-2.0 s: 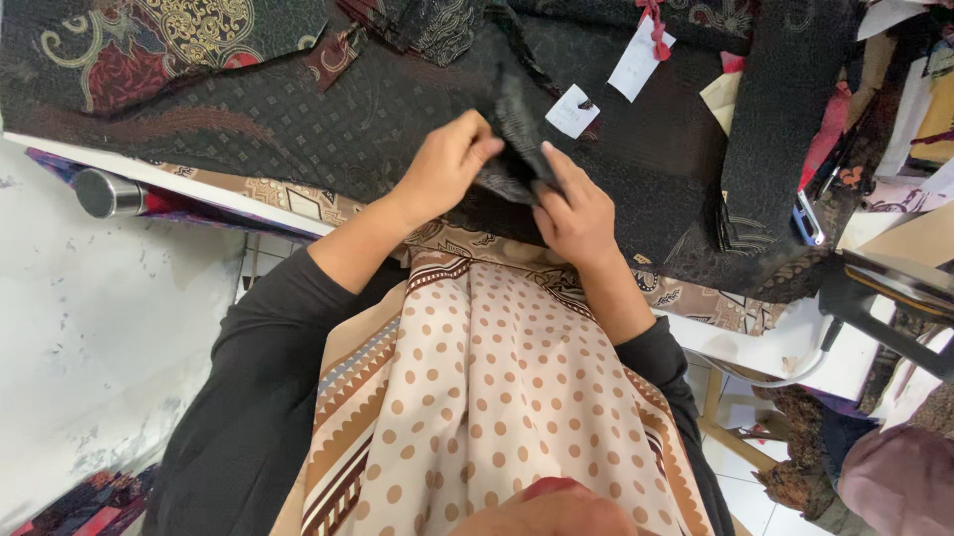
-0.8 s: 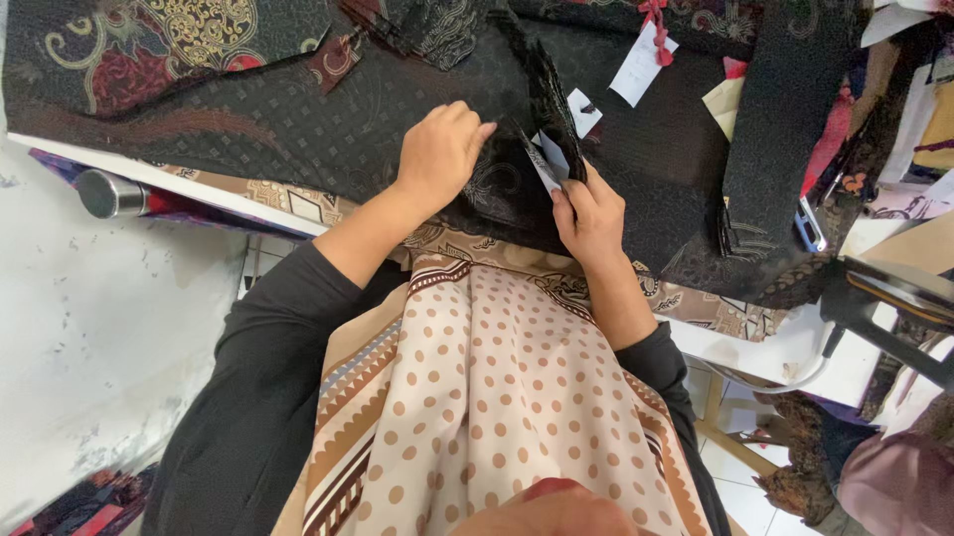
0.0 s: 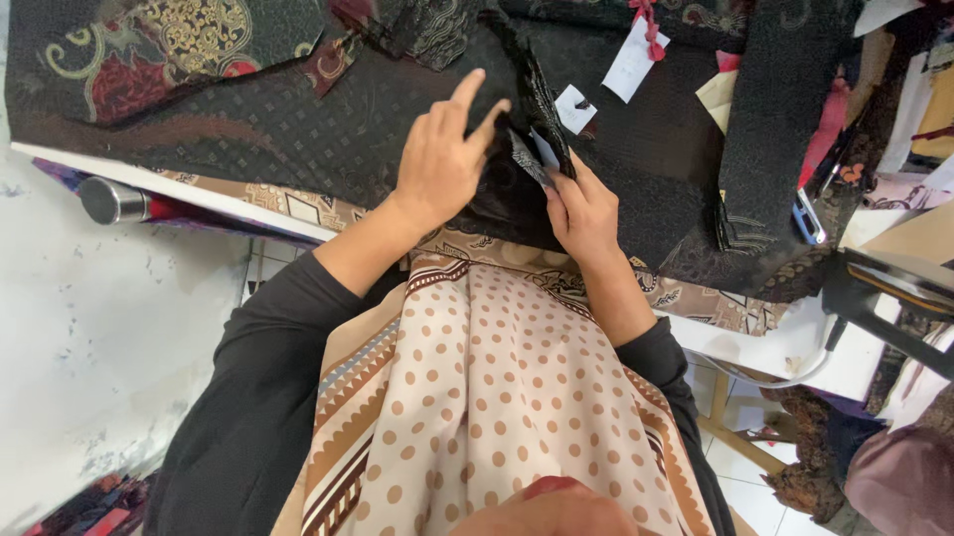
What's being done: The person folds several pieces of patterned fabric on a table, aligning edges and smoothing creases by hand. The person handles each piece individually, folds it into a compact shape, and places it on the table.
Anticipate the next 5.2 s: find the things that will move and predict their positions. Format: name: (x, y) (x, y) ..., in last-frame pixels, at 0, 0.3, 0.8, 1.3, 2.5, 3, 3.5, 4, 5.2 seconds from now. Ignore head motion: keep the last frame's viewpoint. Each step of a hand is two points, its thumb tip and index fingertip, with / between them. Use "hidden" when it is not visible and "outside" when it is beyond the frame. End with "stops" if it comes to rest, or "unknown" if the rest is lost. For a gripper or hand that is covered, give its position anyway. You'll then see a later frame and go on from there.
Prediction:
wide stack of black fabric pieces: (534, 124) (528, 128) (544, 126) (539, 124) (530, 123) (521, 128) (557, 116) (546, 148) (652, 122)
red and gold floral fabric stack: (171, 52) (171, 52) (171, 52) (171, 52) (171, 52) (171, 52) (171, 52) (171, 52) (146, 21)
left hand: (479, 154)/(494, 119) (500, 130)/(480, 150) (486, 224)/(494, 194) (486, 212)/(499, 200) (519, 165)/(503, 149) (505, 193)/(501, 179) (485, 158)/(472, 129) (494, 133)/(483, 65) (215, 11)/outside
right hand: (553, 188)/(554, 174) (542, 183)/(541, 169) (557, 181)/(545, 165) (555, 188)/(543, 170) (544, 192)/(550, 189) (544, 196)/(536, 175) (568, 178)/(583, 191) (563, 162)/(606, 108) (666, 105)/(709, 60)

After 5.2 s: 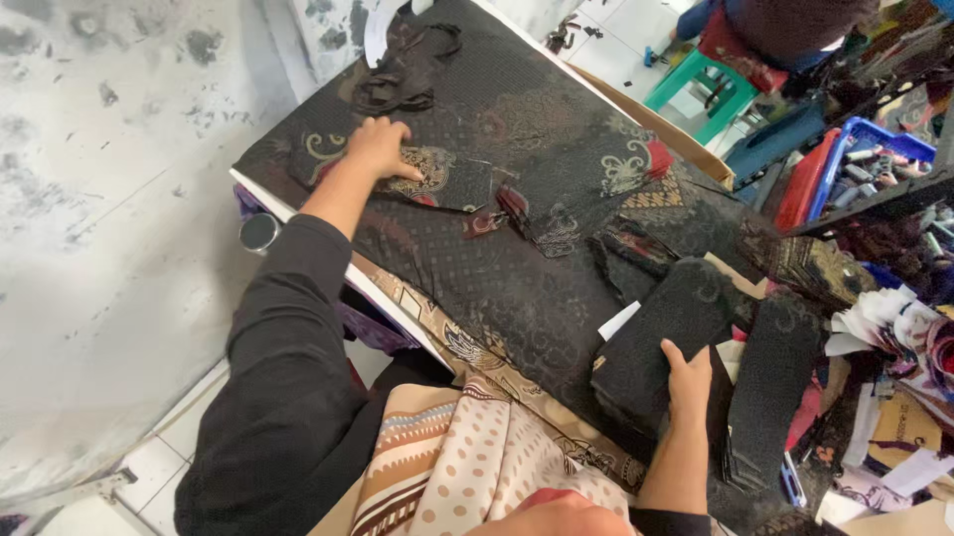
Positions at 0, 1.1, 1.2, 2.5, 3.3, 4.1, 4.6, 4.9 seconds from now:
wide stack of black fabric pieces: (663, 342) (692, 320) (762, 344) stops
long stack of black fabric pieces: (772, 384) (772, 384) (772, 384) (772, 384) (753, 356) (669, 368) (665, 331) (669, 351)
red and gold floral fabric stack: (400, 168) (576, 333) (582, 332) (616, 163) (648, 206) stops
pink fabric ribbon: (806, 409) (806, 409) (806, 409) (806, 409) hidden (765, 356) (826, 364) (826, 364)
left hand: (420, 179)/(407, 132) (547, 358)/(555, 324) (539, 336)/(543, 310) (578, 193)/(575, 163) (610, 341)/(624, 321) (644, 338)/(650, 320) (616, 326)/(615, 305) (588, 329)/(590, 293)
right hand: (667, 342)/(695, 327) (646, 316)/(660, 304) (638, 312)/(650, 303) (728, 180)/(757, 167) (724, 376)/(776, 388) (667, 373)/(653, 360) (651, 387)/(635, 362) (707, 418)/(708, 394)

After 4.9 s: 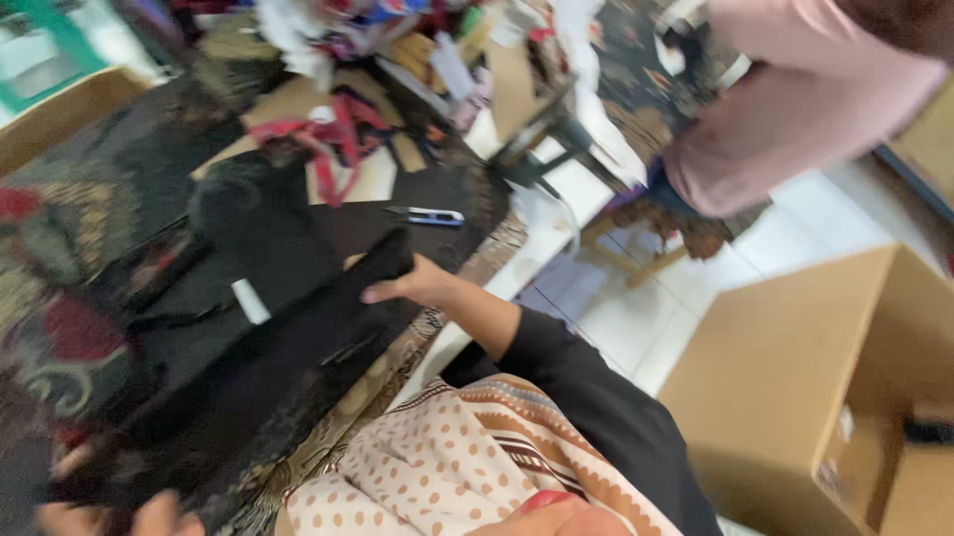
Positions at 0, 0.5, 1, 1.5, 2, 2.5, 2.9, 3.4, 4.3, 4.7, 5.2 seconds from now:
wide stack of black fabric pieces: (261, 231) (261, 231) (261, 231) (303, 242) (264, 189) (224, 437) (201, 396) (351, 230) (332, 253) (333, 252) (313, 278)
long stack of black fabric pieces: (246, 380) (267, 432) (286, 436) (208, 401) (227, 414) (215, 452) (205, 484) (226, 423) (214, 422) (214, 421) (213, 428)
left hand: (229, 424)/(184, 408) (218, 455)/(170, 443) (224, 479)/(195, 466) (191, 473)/(171, 467) (195, 468)/(177, 464) (190, 485)/(185, 468) (190, 484)/(175, 467) (189, 472)/(179, 454) (170, 474)/(167, 460) (168, 474)/(164, 460) (180, 468)/(164, 461)
right hand: (366, 299)/(348, 278) (377, 335)/(348, 329) (377, 347)/(365, 327) (288, 209)/(313, 174) (300, 196)/(297, 150) (229, 414)/(212, 389) (267, 336)/(260, 315) (402, 185)/(371, 178) (375, 220)/(355, 215) (370, 221)/(352, 217) (362, 230)/(339, 225)

